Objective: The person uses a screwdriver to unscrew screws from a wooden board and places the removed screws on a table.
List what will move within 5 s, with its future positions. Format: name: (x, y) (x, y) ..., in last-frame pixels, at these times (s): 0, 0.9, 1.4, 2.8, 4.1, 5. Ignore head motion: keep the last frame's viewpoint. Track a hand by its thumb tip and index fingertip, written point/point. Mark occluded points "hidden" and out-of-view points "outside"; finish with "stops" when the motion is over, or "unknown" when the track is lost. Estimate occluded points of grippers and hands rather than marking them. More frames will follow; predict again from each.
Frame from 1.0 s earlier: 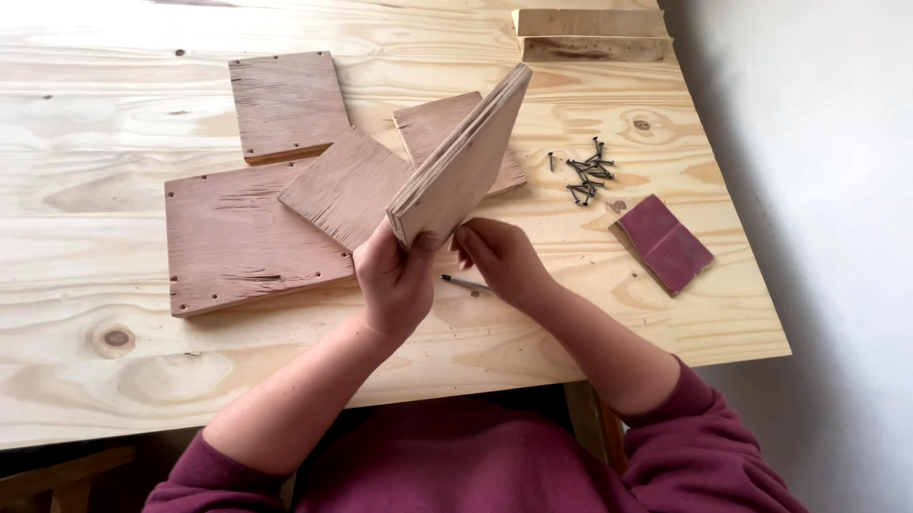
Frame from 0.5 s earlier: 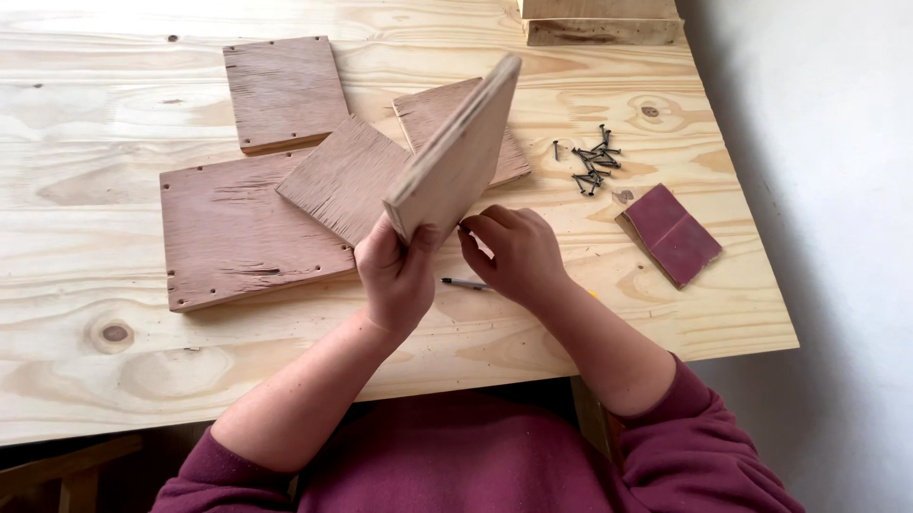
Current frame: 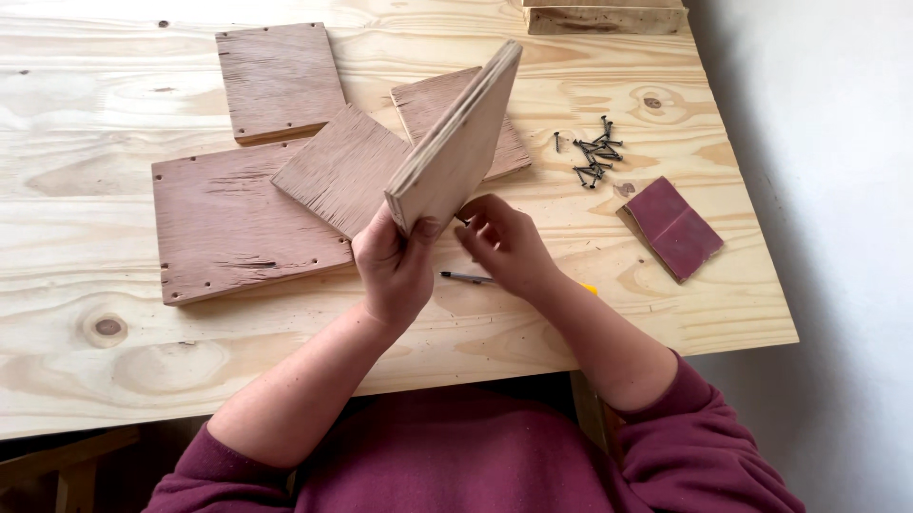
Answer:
small plywood board with screw holes: (455, 140) (466, 145) (474, 148) (459, 139) (458, 108) (454, 79)
large plywood board with screw holes: (250, 221) (250, 221) (250, 221) (250, 221) (250, 221) (272, 217)
left hand: (428, 219)/(415, 196) (438, 229)/(424, 212) (444, 226)/(428, 205) (421, 222)/(422, 191) (426, 64)/(383, 69) (235, 231)/(150, 192)
right hand: (452, 237)/(460, 218) (456, 228)/(455, 224) (463, 223)/(463, 230) (537, 175)/(544, 179) (472, 158)/(502, 87) (339, 286)/(343, 202)

